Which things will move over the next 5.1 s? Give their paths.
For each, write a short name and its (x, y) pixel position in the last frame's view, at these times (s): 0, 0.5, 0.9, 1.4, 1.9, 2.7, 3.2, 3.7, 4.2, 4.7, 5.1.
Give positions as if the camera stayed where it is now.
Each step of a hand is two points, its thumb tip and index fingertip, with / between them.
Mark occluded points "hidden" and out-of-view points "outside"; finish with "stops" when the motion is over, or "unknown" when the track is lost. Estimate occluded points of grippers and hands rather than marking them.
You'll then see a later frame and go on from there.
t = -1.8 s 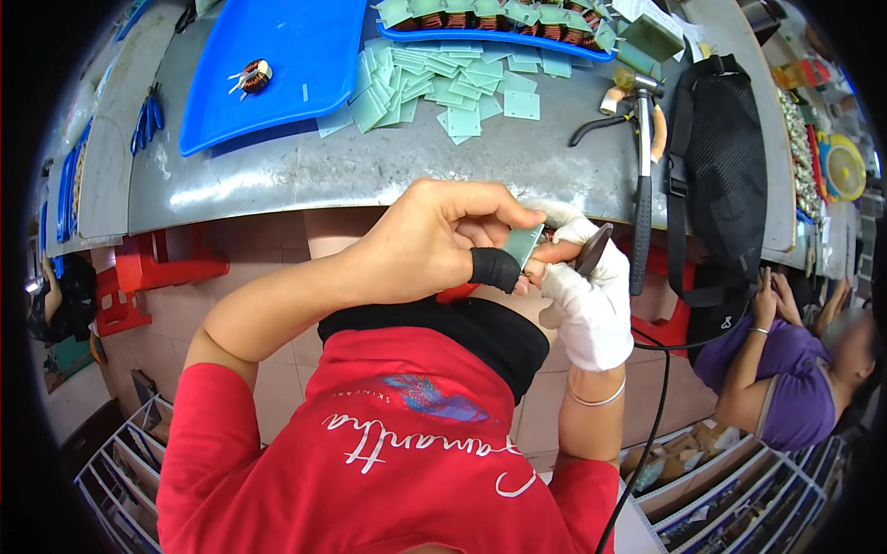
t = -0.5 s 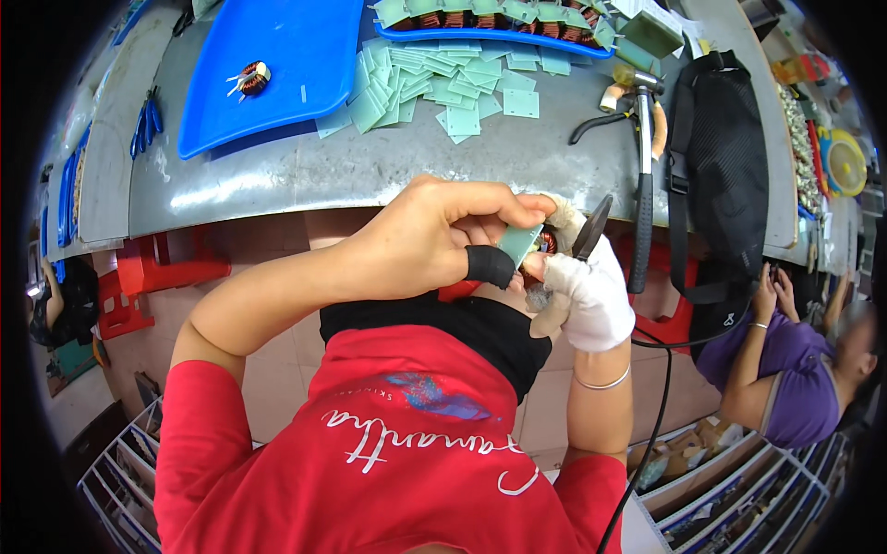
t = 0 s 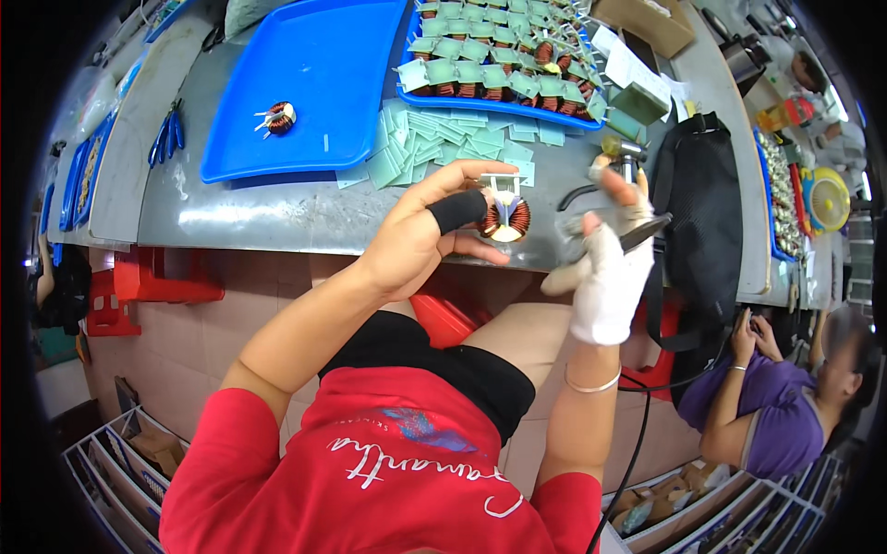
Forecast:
copper wire coil with green base plate: (503, 215) (482, 205) (488, 228) (488, 244) (492, 247) (490, 254) (493, 246) (495, 266) (490, 254) (496, 268) (501, 271)
long-nose pliers with wrapped handles: (635, 237) (578, 214) (532, 265) (525, 280) (524, 287) (528, 288) (552, 283) (543, 295) (570, 287) (551, 297) (548, 303)
left hand: (495, 205)/(512, 178) (499, 231)/(506, 174) (499, 246)/(519, 201) (494, 261)/(513, 222) (491, 264)/(515, 233) (496, 270)/(515, 234) (500, 265)/(521, 216) (508, 292)/(529, 246) (500, 264)/(516, 218) (509, 279)/(518, 242) (517, 275)/(525, 249)
right hand: (583, 221)/(605, 180) (564, 249)/(586, 194) (534, 314)/(537, 257) (533, 315)/(526, 267) (531, 318)/(524, 276) (534, 326)/(528, 278) (560, 323)/(560, 275) (545, 327)/(540, 284) (580, 320)/(580, 273) (575, 326)/(570, 280) (571, 334)/(566, 285)

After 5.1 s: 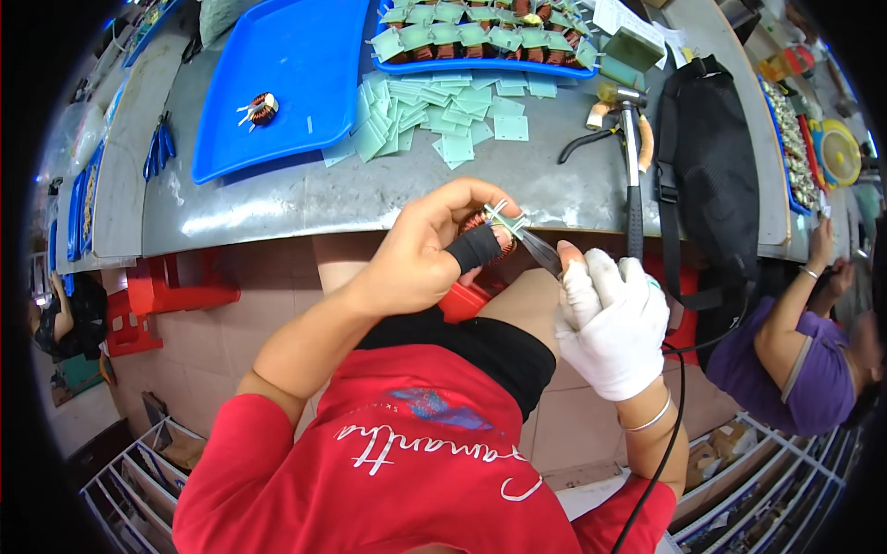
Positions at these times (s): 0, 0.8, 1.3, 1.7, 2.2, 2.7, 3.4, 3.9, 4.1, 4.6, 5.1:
copper wire coil with green base plate: (493, 230) (490, 223) (498, 245) (501, 244) (508, 233) (507, 204) (494, 199) (507, 196) (506, 196) (507, 204) (510, 192)
long-nose pliers with wrapped handles: (552, 262) (561, 248) (544, 252) (532, 258) (548, 249) (588, 224) (582, 225) (650, 204) (651, 248) (606, 295) (638, 287)
yellow-faced hammer with black grip: (633, 183) (633, 183) (633, 183) (633, 183) (633, 183) (633, 183) (633, 183) (638, 185) (626, 207) (579, 258) (616, 247)
left hand: (510, 232)/(517, 204) (484, 204)/(509, 185) (524, 286)/(539, 230) (494, 263)/(493, 242) (508, 257)/(530, 205) (515, 243)/(516, 170) (515, 236)/(505, 171) (502, 218)/(500, 174) (500, 213)/(497, 175) (498, 214)/(490, 185) (493, 213)/(497, 178)
right hand: (581, 294)/(568, 240) (574, 287)/(562, 231) (556, 295)/(546, 249) (542, 308)/(543, 272) (553, 291)/(556, 256) (565, 278)/(570, 214) (570, 264)/(587, 221) (629, 229)/(649, 213) (623, 270)/(648, 246) (608, 315)/(617, 284) (619, 317)/(638, 284)

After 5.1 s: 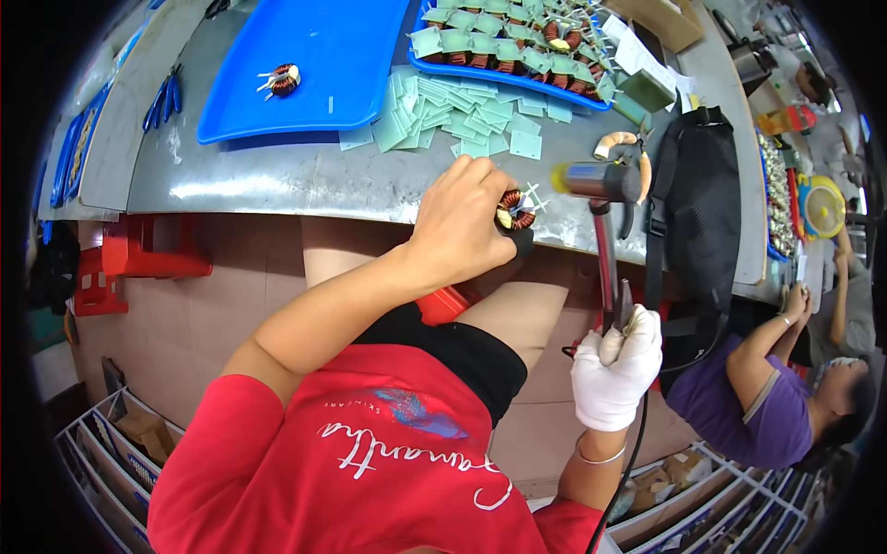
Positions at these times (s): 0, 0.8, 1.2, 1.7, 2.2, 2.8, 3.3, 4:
copper wire coil with green base plate: (517, 209) (545, 168) (631, 82) (651, 82) (651, 80) (654, 82) (652, 83) (648, 73)
long-nose pliers with wrapped handles: (622, 313) (631, 301) (651, 285) (671, 248) (701, 178) (699, 181) (702, 145) (685, 197)
yellow-faced hammer with black grip: (608, 274) (624, 264) (653, 255) (675, 213) (712, 148) (711, 154) (699, 113) (686, 168)
left hand: (497, 226)/(506, 194) (546, 176)/(556, 135) (627, 94)/(646, 72) (627, 79)/(677, 87) (644, 93)/(665, 72) (655, 98)/(664, 67) (653, 100)/(652, 57) (637, 83)/(658, 49)
right hand: (601, 338)/(623, 310) (599, 329)/(617, 306) (610, 312)/(640, 290) (644, 271)/(664, 254) (687, 197)/(700, 183) (684, 193)/(694, 186) (700, 164)/(709, 154) (668, 224)/(680, 213)

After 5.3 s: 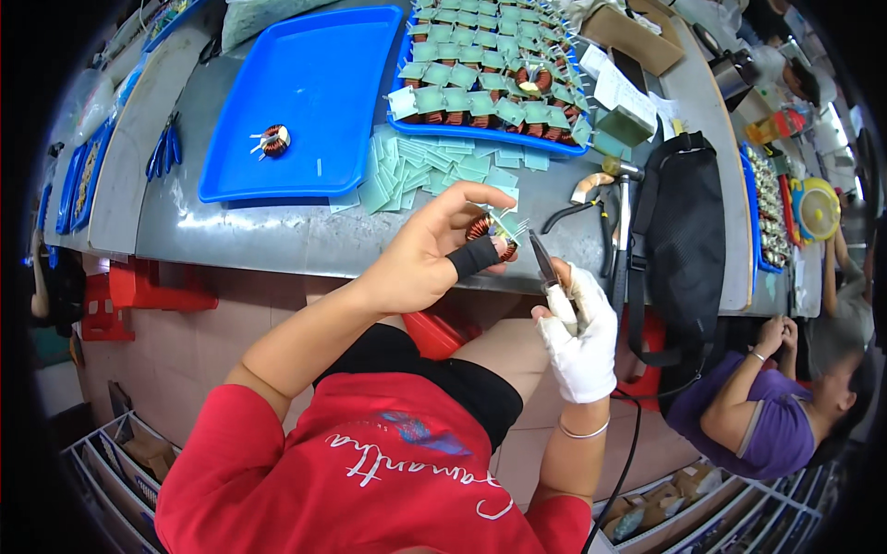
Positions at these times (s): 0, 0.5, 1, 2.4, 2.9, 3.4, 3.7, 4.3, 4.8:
copper wire coil with green base plate: (495, 233) (486, 275) (486, 274) (495, 280) (492, 255) (488, 260) (490, 265) (482, 289) (475, 282)
long-nose pliers with wrapped handles: (547, 270) (536, 308) (536, 305) (531, 301) (532, 297) (541, 295) (538, 297) (522, 318) (517, 310)
left hand: (498, 244)/(509, 202) (491, 289)/(511, 267) (499, 290)/(512, 262) (507, 309)/(503, 268) (499, 291)/(501, 221) (486, 260)/(503, 231) (500, 275)/(516, 249) (482, 300)/(500, 287) (486, 296)/(495, 275)
right hand: (542, 305)/(556, 264) (552, 333)/(542, 293) (543, 328)/(539, 291) (534, 329)/(537, 288) (524, 335)/(539, 289) (530, 328)/(548, 293) (543, 327)/(547, 288) (543, 345)/(536, 309) (533, 341)/(533, 300)

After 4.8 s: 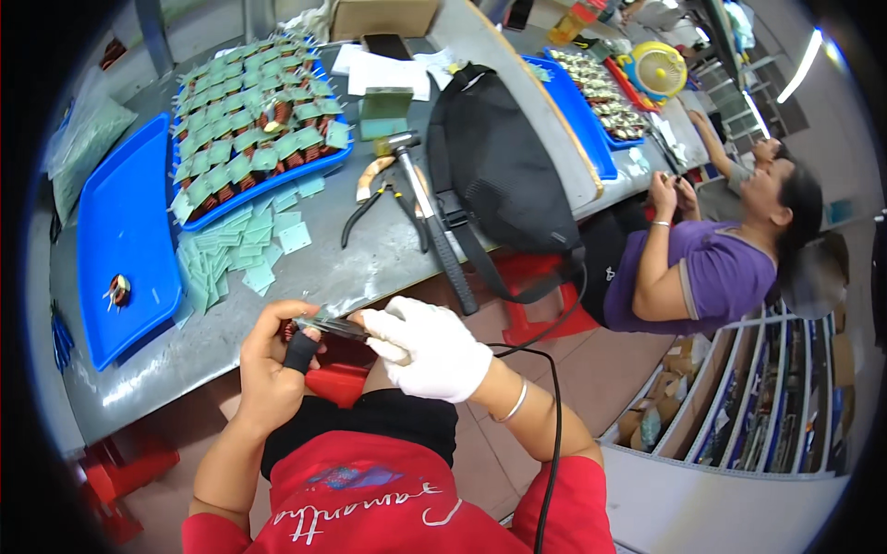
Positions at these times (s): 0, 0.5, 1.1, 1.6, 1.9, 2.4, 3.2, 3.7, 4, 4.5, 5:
copper wire coil with green base plate: (299, 328) (293, 317) (304, 329) (299, 330) (304, 331) (301, 337) (304, 344) (301, 314) (302, 302) (309, 300) (309, 306)
long-nose pliers with wrapped handles: (352, 331) (365, 316) (352, 322) (350, 320) (350, 321) (367, 331) (361, 330) (355, 304) (370, 290) (360, 284) (355, 286)
left hand: (316, 335)/(314, 313) (325, 333)/(300, 301) (330, 342)/(303, 311) (325, 337)/(306, 320) (336, 340)/(312, 324) (325, 360)/(292, 319) (319, 374)/(304, 322) (326, 348)/(302, 278) (323, 334)/(295, 273) (295, 309)/(294, 268) (294, 319)/(293, 280)
right hand: (386, 349)/(360, 314) (386, 339)/(368, 301) (373, 348)/(352, 310) (370, 346)/(348, 306) (378, 343)/(347, 309) (389, 363)/(359, 324) (381, 341)/(348, 314) (371, 338)/(348, 286) (364, 350)/(358, 288) (348, 348)/(342, 277) (340, 355)/(329, 281)

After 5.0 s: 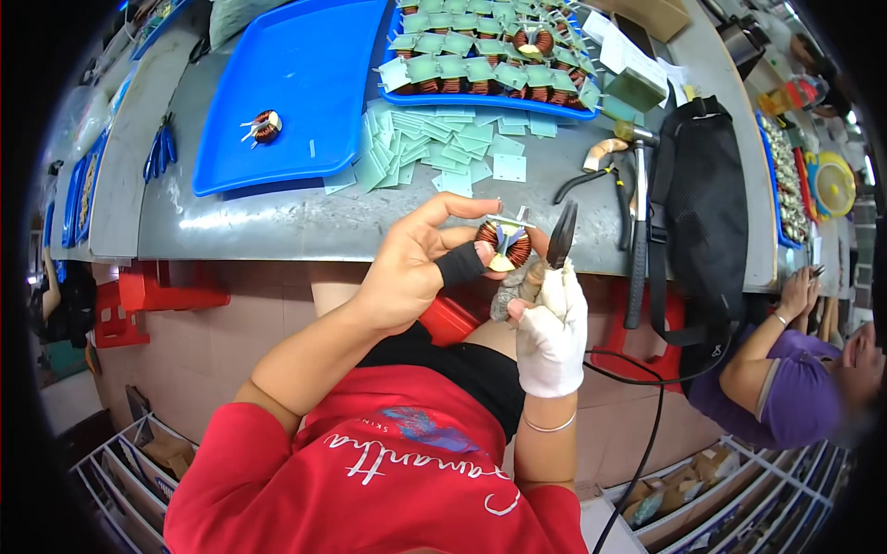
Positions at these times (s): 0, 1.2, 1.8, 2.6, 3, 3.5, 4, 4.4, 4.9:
copper wire coil with green base plate: (503, 242) (499, 224) (505, 227) (499, 227) (494, 217) (500, 163) (474, 16) stops
copper wire coil with bare leads: (265, 127) (265, 127) (265, 127) (265, 127) (265, 127) (265, 127) (265, 127) (260, 126) (311, 132)
long-nose pliers with wrapped handles: (559, 248) (562, 255) (560, 254) (548, 257) (565, 247) (591, 192) (565, 191) stops
left hand: (485, 248)/(495, 208) (493, 247)/(489, 184) (471, 214)/(492, 201) (501, 253)/(502, 192) (502, 249)/(492, 178) (516, 194)/(499, 111) (471, 42)/outside (283, 117)/(243, 112) (341, 141)/(324, 108)
right hand: (512, 307)/(529, 228) (508, 309)/(533, 240) (509, 309)/(533, 236) (498, 311)/(525, 235) (508, 303)/(531, 231) (537, 223)/(576, 180) (527, 224)/(565, 185) (530, 222)/(557, 180) (529, 226)/(552, 184)

